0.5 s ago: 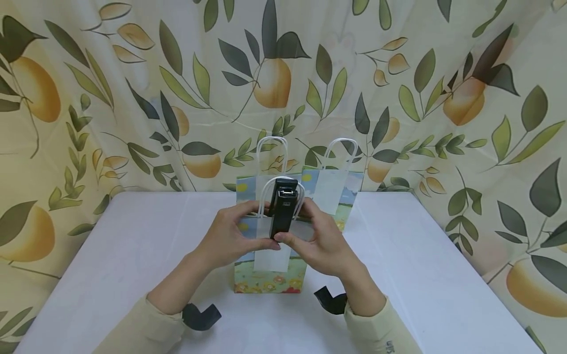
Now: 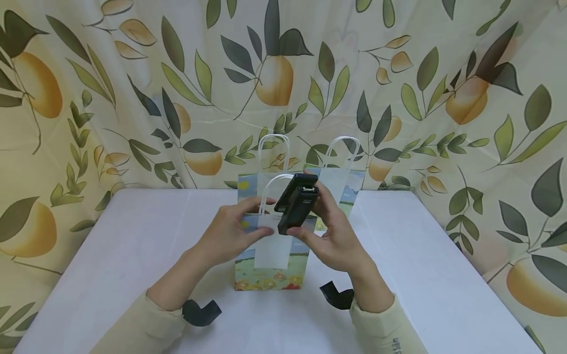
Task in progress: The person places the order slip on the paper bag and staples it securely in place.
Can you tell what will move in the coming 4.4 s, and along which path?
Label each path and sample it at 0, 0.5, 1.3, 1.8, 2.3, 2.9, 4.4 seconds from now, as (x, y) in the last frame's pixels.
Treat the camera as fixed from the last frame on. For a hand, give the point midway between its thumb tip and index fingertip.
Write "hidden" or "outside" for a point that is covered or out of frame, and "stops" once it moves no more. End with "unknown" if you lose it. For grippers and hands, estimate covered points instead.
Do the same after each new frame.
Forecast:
black stapler: (298, 203) (312, 195) (343, 190) (357, 195) (367, 214) (365, 237) (373, 248)
left hand: (284, 219) (283, 226) (283, 225) (284, 226) (283, 224) (281, 224) (264, 239)
right hand: (304, 206) (315, 201) (345, 196) (368, 197) (380, 211) (374, 230) (391, 240)

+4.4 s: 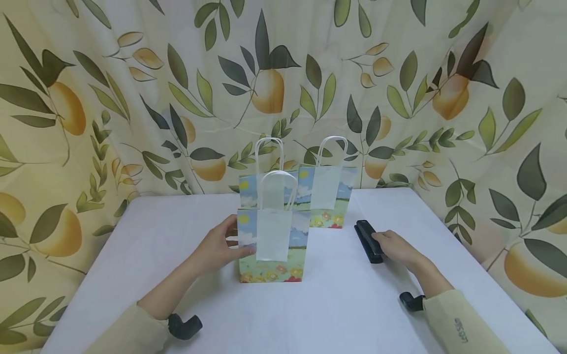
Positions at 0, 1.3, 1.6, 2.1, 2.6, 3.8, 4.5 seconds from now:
landscape-print paper bag with white order slip: (273, 244) (272, 244) (271, 244) (254, 242) (227, 238) (196, 215) (200, 202)
left hand: (264, 234) (257, 253) (256, 253) (240, 251) (213, 247) (187, 224) (193, 211)
right hand: (387, 233) (313, 250) (306, 252) (291, 248) (267, 243) (232, 229) (235, 217)

